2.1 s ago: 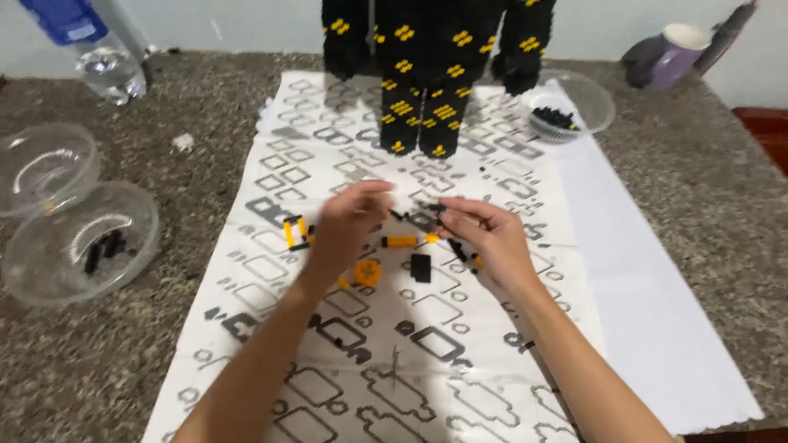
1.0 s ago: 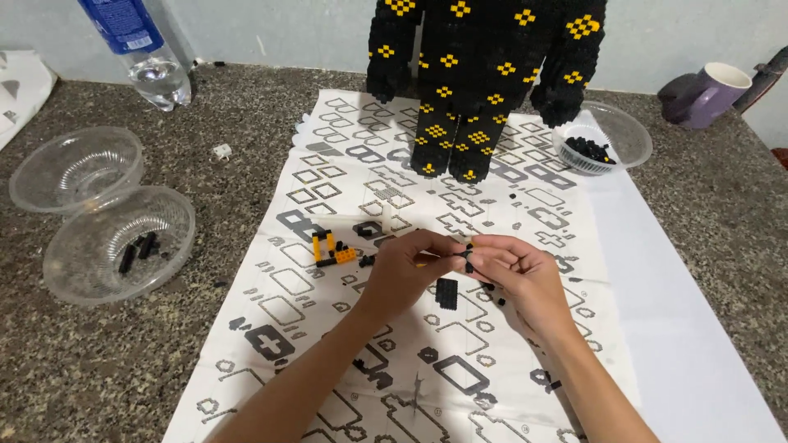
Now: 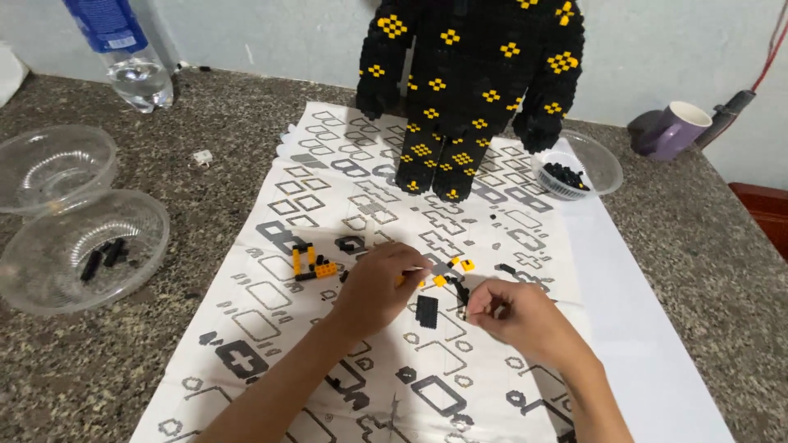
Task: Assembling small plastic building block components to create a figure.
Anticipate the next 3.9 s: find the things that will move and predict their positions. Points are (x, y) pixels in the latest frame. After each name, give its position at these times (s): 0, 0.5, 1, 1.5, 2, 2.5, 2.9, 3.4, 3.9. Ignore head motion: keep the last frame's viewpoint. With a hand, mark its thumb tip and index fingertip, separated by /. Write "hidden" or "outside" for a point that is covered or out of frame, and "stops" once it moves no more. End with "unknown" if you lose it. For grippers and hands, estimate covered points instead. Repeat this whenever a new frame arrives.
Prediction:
clear plastic bowl with a few black bricks: (81, 251) (81, 251) (81, 251) (81, 251) (81, 251) (81, 251) (81, 251) (81, 251) (96, 239)
black rectangular brick plate: (426, 311) (426, 311) (426, 311) (426, 311) (426, 311) (434, 308) (450, 291) (459, 279) (465, 275)
left hand: (427, 269)/(429, 267) (429, 282)/(433, 280) (431, 289)/(438, 285) (443, 298)/(454, 276) (423, 255)/(423, 247) (415, 245)/(417, 242) (299, 192)/(289, 185) (304, 194)/(298, 180) (161, 284)/(166, 274)
right hand: (475, 316)/(473, 320) (467, 317)/(459, 308) (455, 311)/(450, 305) (450, 301)/(450, 282) (427, 319)/(436, 281) (426, 315)/(429, 283) (440, 297)/(448, 264) (447, 291)/(453, 262) (460, 279)/(460, 260)

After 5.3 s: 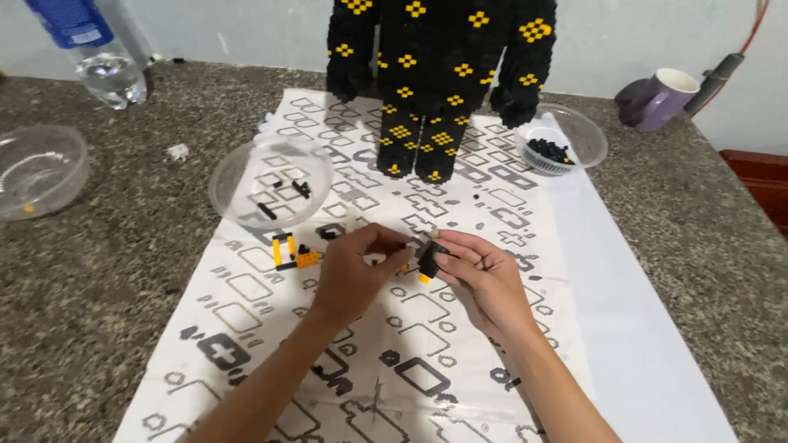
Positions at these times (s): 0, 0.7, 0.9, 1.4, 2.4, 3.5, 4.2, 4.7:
black rectangular brick plate: (431, 257) (435, 254) (436, 254) (431, 258) (429, 263) (419, 293) (410, 305) (418, 312)
small white plastic hammer: (341, 221) (341, 221) (341, 221) (341, 221) (341, 221) hidden (396, 280) (416, 288)
left hand: (408, 252)/(407, 241) (415, 265)/(418, 247) (416, 265)/(420, 246) (413, 266)/(416, 259) (410, 269)/(412, 272) (347, 233)/(348, 230) (390, 283)/(398, 279) (413, 305)/(416, 297)
right hand: (433, 262)/(438, 234) (428, 266)/(433, 237) (429, 263)/(434, 238) (427, 265)/(429, 243) (427, 269)/(428, 248) (423, 309)/(413, 272) (418, 318)/(405, 272) (419, 321)/(412, 284)

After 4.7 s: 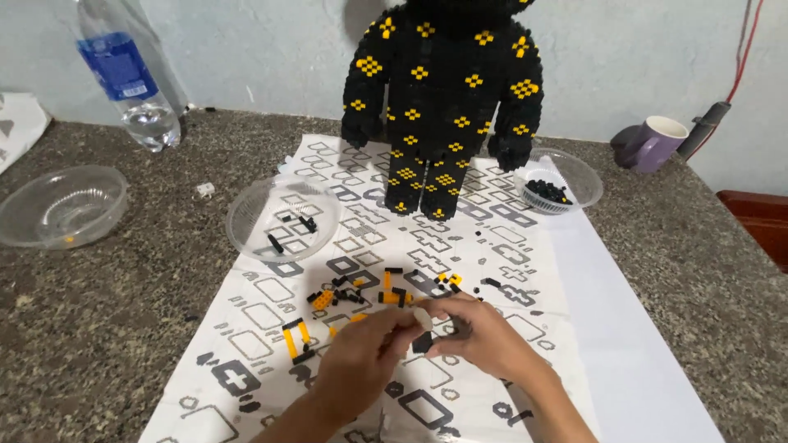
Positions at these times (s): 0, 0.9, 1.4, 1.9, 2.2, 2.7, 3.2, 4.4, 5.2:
small white plastic hammer: (420, 317) (418, 327) (414, 327) (428, 323) (427, 318) (391, 280) (366, 255) (328, 280) (328, 280)
left hand: (416, 333)/(419, 327) (419, 336)/(415, 349) (419, 332)/(414, 338) (425, 329)/(422, 332) (420, 333)/(415, 319) (416, 337)/(419, 327) (349, 278)/(364, 256) (413, 295)/(419, 278) (413, 291)/(419, 284)
right hand: (423, 351)/(417, 315) (424, 352)/(413, 304) (425, 355)/(413, 303) (423, 355)/(413, 289) (423, 355)/(416, 285) (424, 349)/(416, 284) (431, 347)/(420, 289) (435, 297)/(422, 291) (433, 297)/(424, 293)

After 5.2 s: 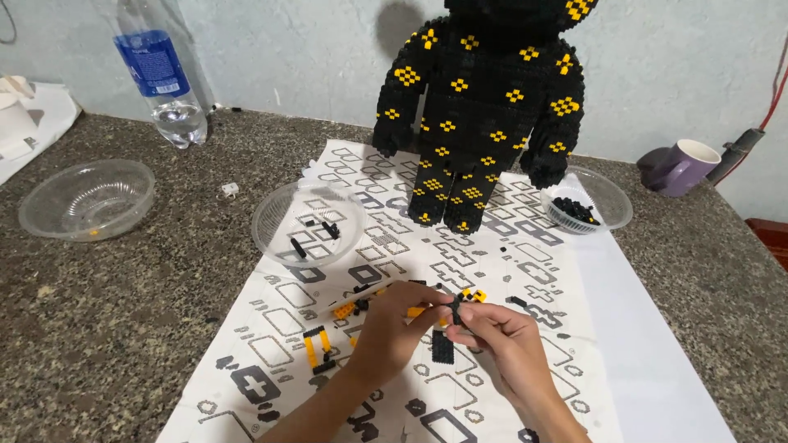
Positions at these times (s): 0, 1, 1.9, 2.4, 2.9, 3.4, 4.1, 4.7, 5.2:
black rectangular brick plate: (442, 347) (442, 347) (454, 319) (452, 322) (453, 322) (453, 324) (452, 326) (449, 330) (443, 347)
small white plastic hammer: (369, 292) (369, 292) (369, 292) (369, 292) (369, 292) (369, 292) (369, 292) (369, 292) (395, 279)
left hand: (445, 307)/(451, 300) (418, 291)/(428, 280) (440, 312)/(445, 301) (440, 314)/(441, 299) (439, 312)/(442, 299) (440, 313)/(441, 301) (442, 313)/(443, 303) (445, 316)/(444, 310) (383, 283)/(382, 277)
right hand: (463, 314)/(453, 309) (464, 316)/(464, 303) (466, 323)/(468, 295) (464, 321)/(466, 295) (463, 323)/(466, 294) (461, 325)/(464, 295) (461, 324)/(463, 296) (458, 330)/(458, 301) (453, 343)/(447, 321)

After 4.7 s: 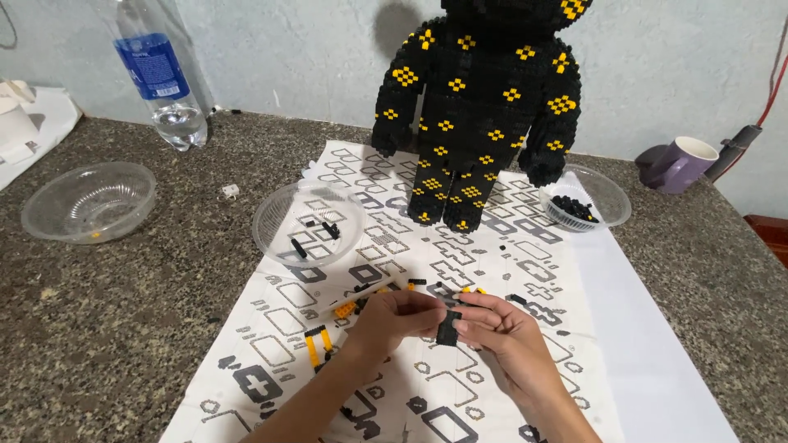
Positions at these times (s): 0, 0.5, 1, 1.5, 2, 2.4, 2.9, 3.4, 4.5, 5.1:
black rectangular brick plate: (448, 327) (442, 344) (444, 344) (445, 346) (444, 348) (443, 349) (446, 346) (445, 347) (445, 346) (449, 331)
small white plastic hammer: (369, 292) (394, 277) (440, 308) (439, 327) (450, 327) (450, 325) (442, 327) (458, 330) (436, 329) (380, 261)
left hand: (444, 313)/(443, 308) (382, 282)/(381, 276) (430, 311)/(435, 314) (428, 327)/(435, 333) (442, 328)/(444, 339) (441, 330)/(446, 331) (428, 328)/(435, 335) (446, 330)/(454, 334) (427, 327)/(399, 341) (357, 286)/(381, 256)
right hand: (457, 327)/(457, 299) (452, 340)/(446, 319) (439, 360)/(443, 314) (441, 360)/(443, 309) (438, 362)/(442, 314) (445, 364)/(441, 323) (449, 363)/(443, 314) (446, 362)/(442, 323) (449, 364)/(442, 315) (450, 353)/(444, 306)

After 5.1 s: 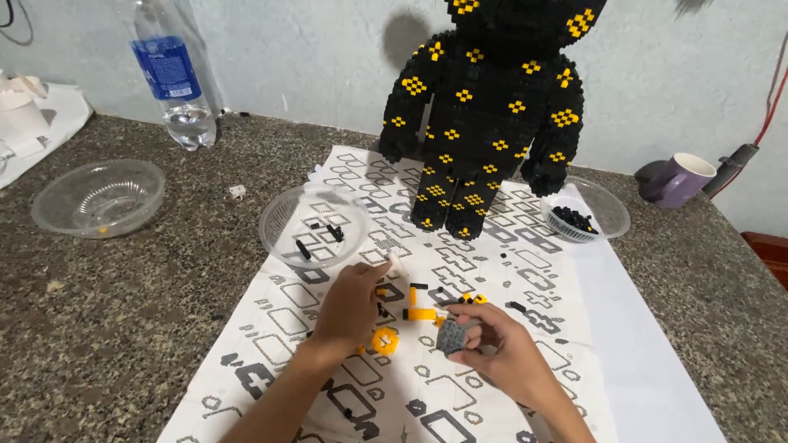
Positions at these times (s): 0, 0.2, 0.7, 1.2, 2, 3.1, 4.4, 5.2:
black rectangular brick plate: (452, 336) (455, 328) (455, 321) (452, 326) (454, 328) (477, 311) (466, 313) (459, 314)
small white plastic hammer: (390, 263) (396, 269) (372, 294) stops
left hand: (362, 289)/(386, 261) (364, 291)/(389, 274) (432, 302)/(437, 300) (438, 319)/(444, 308) (441, 322)/(445, 310) (402, 298)/(424, 278) (435, 298)/(439, 294) (447, 310)/(448, 301)
right hand: (452, 358)/(447, 311) (457, 349)/(454, 308) (465, 339)/(461, 302) (459, 341)/(456, 308) (466, 330)/(460, 306) (490, 309)/(486, 294) (476, 314)/(472, 297) (470, 316)/(469, 301)

